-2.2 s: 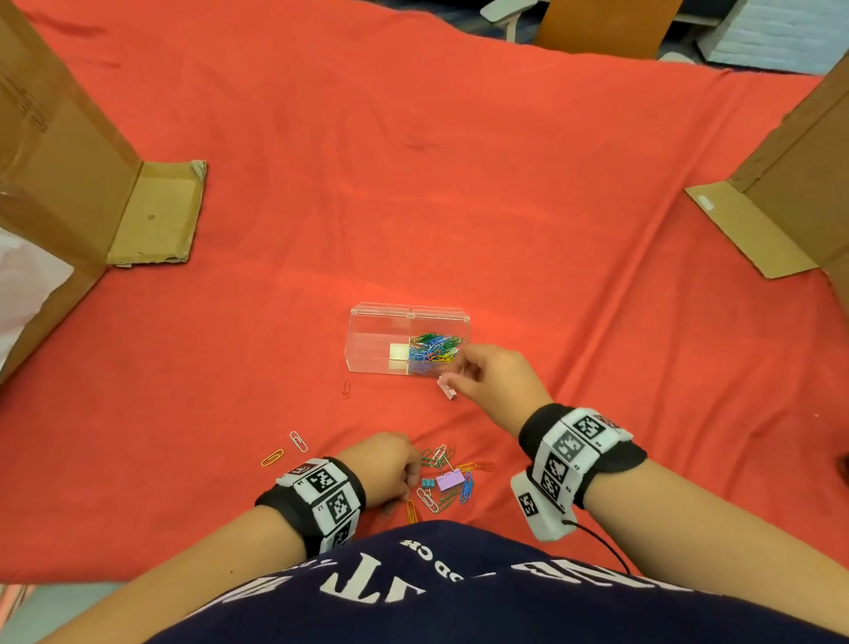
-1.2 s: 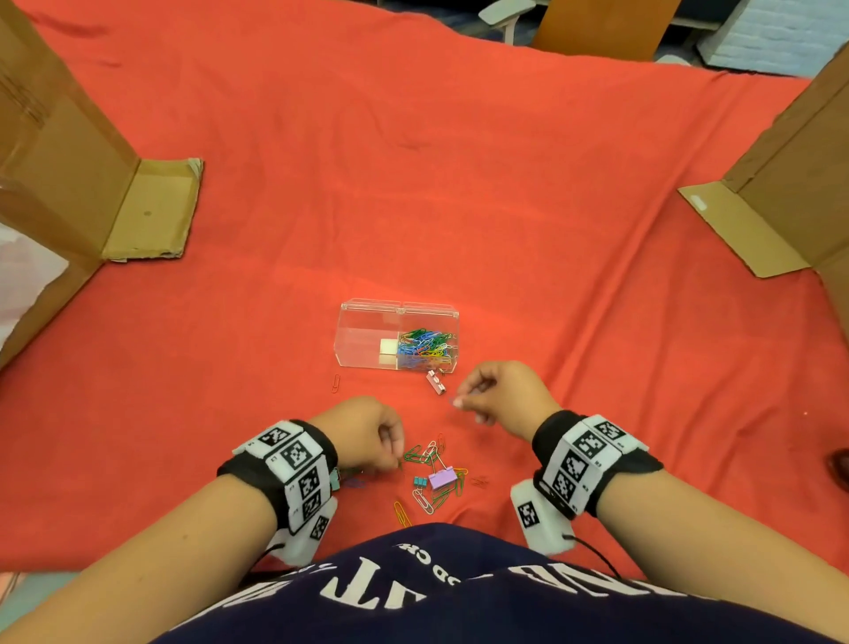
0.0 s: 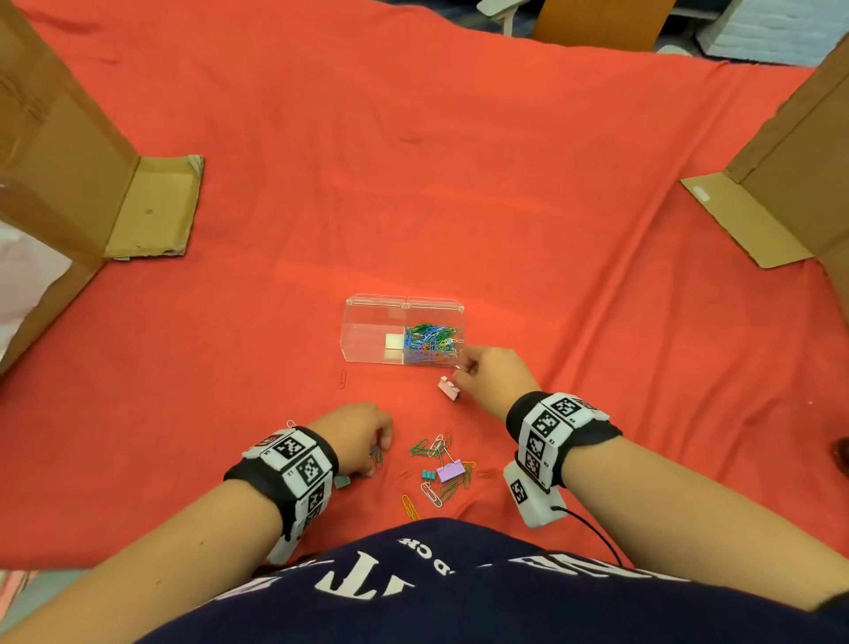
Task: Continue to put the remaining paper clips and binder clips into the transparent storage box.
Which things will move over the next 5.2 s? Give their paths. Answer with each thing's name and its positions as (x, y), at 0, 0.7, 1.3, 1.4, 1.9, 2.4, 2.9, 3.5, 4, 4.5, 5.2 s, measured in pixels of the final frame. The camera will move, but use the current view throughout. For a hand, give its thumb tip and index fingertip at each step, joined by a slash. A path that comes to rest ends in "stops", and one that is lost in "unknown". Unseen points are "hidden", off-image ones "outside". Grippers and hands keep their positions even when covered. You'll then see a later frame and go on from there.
purple binder clip: (451, 470) (451, 470) (451, 470) (451, 470) (451, 470) (449, 493) (435, 431) (425, 422) stops
mint green binder clip: (342, 481) (342, 481) (342, 481) (342, 481) (342, 481) (382, 443) (393, 396) stops
pale pink binder clip: (448, 388) (475, 421) stops
left hand: (370, 472)/(386, 447) (360, 447)/(372, 441) (402, 382)/(411, 373) (410, 356)/(416, 347) (429, 317)/(430, 318) (390, 470)/(389, 440) (397, 414)/(400, 397) (369, 481)/(393, 447) (379, 463)/(385, 461) (431, 336)/(431, 320) (332, 398)/(358, 384)
right hand: (457, 376)/(465, 379) (416, 460)/(418, 437) (437, 430)/(430, 426) (442, 395)/(435, 388) (440, 342)/(444, 334) (457, 508)/(440, 486) (446, 441)/(436, 431) (458, 470)/(436, 438) (457, 451)/(445, 451) (448, 329)/(444, 323) (466, 406)/(439, 394)

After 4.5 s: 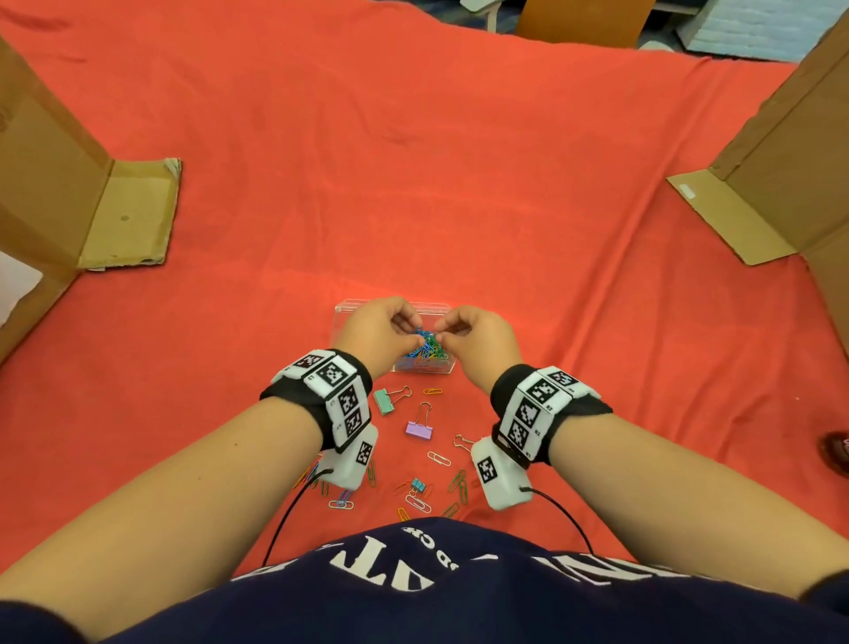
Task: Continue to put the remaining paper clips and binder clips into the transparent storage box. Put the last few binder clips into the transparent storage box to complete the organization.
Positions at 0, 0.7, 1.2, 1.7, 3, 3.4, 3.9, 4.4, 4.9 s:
yellow paper clip: (301, 485) (301, 485) (301, 485) (301, 485) (301, 485) (315, 501) (259, 464) stops
white paper clip: (439, 459) (439, 459) (439, 459) (439, 459) (439, 459) (439, 459) (448, 481) (455, 483) (460, 484)
white paper clip: (281, 439) (281, 439) (281, 439) (281, 439) hidden (306, 456) (346, 475) hidden hidden
left hand: (422, 344)/(422, 328) (322, 410)/(349, 394) (337, 512)/(357, 447) (352, 472)/(366, 467) (310, 475)/(330, 429) (311, 499)/(327, 449) (344, 479)/(358, 468) (354, 483)/(370, 471) (391, 383)/(403, 372)
right hand: (440, 336)/(435, 330) (459, 413)/(431, 401) (449, 512)/(431, 452) (450, 487)/(445, 479) (473, 481)/(465, 460) (486, 458)/(481, 449) (462, 479)/(459, 471) (462, 492)/(457, 485) (451, 401)/(446, 402)

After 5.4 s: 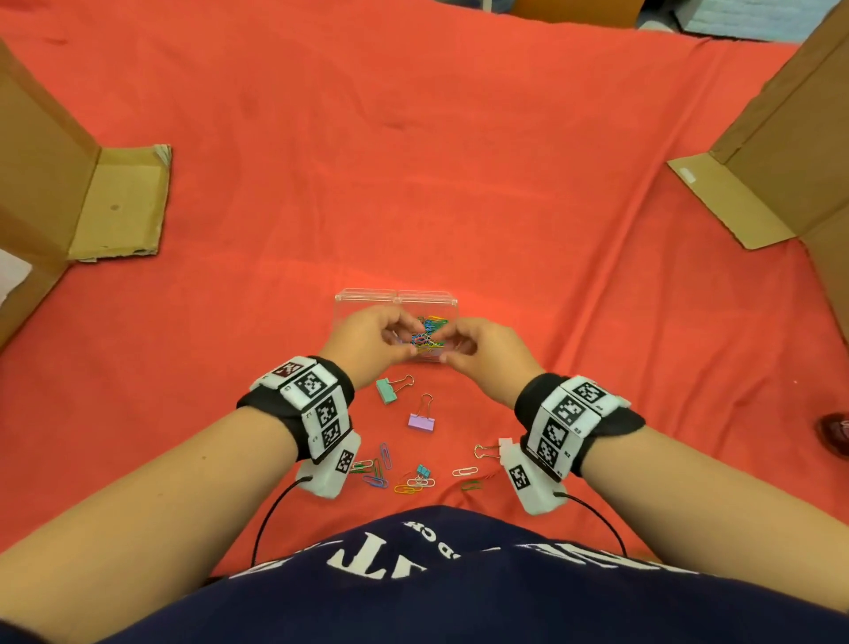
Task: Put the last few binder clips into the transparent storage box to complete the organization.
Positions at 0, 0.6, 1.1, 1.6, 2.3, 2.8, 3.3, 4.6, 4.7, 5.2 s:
white paper clip: (464, 471) (473, 488) (474, 480) hidden hidden hidden hidden hidden hidden hidden
blue paper clip: (385, 454) (385, 454) (385, 454) (385, 454) (385, 454) (398, 487) (397, 491) hidden hidden hidden
left hand: (415, 349)/(423, 331) (372, 485)/(382, 459) (368, 461)/(380, 457) (420, 327)/(423, 320) (362, 483)/(371, 453) (374, 480)/(382, 474) (389, 482)/(392, 472) (415, 378)/(417, 370) (408, 427)/(408, 417) (412, 491)/(408, 482)
right hand: (443, 357)/(434, 343) (479, 486)/(471, 483) (480, 478)/(469, 479) (442, 335)/(440, 330) (498, 487)/(494, 475) (504, 484)/(500, 470) (485, 503)/(482, 489) (444, 389)/(440, 381) (449, 438)/(444, 429) (433, 487)/(433, 474)

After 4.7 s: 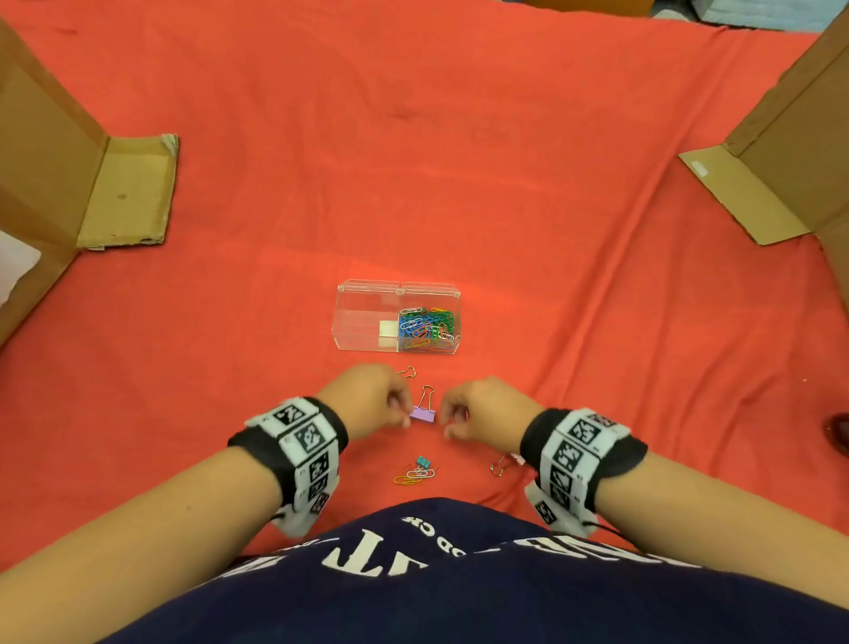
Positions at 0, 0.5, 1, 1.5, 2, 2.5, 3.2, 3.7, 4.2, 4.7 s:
mint green binder clip: (399, 376) (399, 376) (399, 376) (399, 376) (399, 376) (399, 376) (385, 386) (370, 371) (352, 329) (356, 333)
small teal binder clip: (423, 462) (423, 462) (423, 462) (423, 462) (418, 465) (441, 466) (398, 334) (367, 333) stops
yellow paper clip: (265, 443) (265, 443) (266, 445) (267, 446) (302, 428) (413, 311) hidden hidden hidden hidden
yellow paper clip: (406, 479) (414, 479) (295, 438) hidden hidden hidden hidden hidden hidden hidden
white paper clip: (421, 473) (425, 473) (436, 443) (436, 324) hidden hidden hidden hidden hidden hidden
left hand: (408, 418)/(408, 409) (411, 483)/(408, 474) (285, 444)/(305, 430) (262, 454)/(269, 444) (294, 440)/(301, 431) (412, 324)/(414, 309) (387, 402)/(388, 388) (372, 383)/(375, 374) (364, 330)/(358, 321) unknown
right hand: (449, 430)/(444, 421) (432, 479)/(432, 466) (441, 445)/(441, 442) (439, 331)/(439, 324) (420, 467)/(412, 438) (444, 466)/(435, 464) (404, 344)/(398, 331) (404, 405)/(405, 382) (425, 416)/(414, 402) unknown

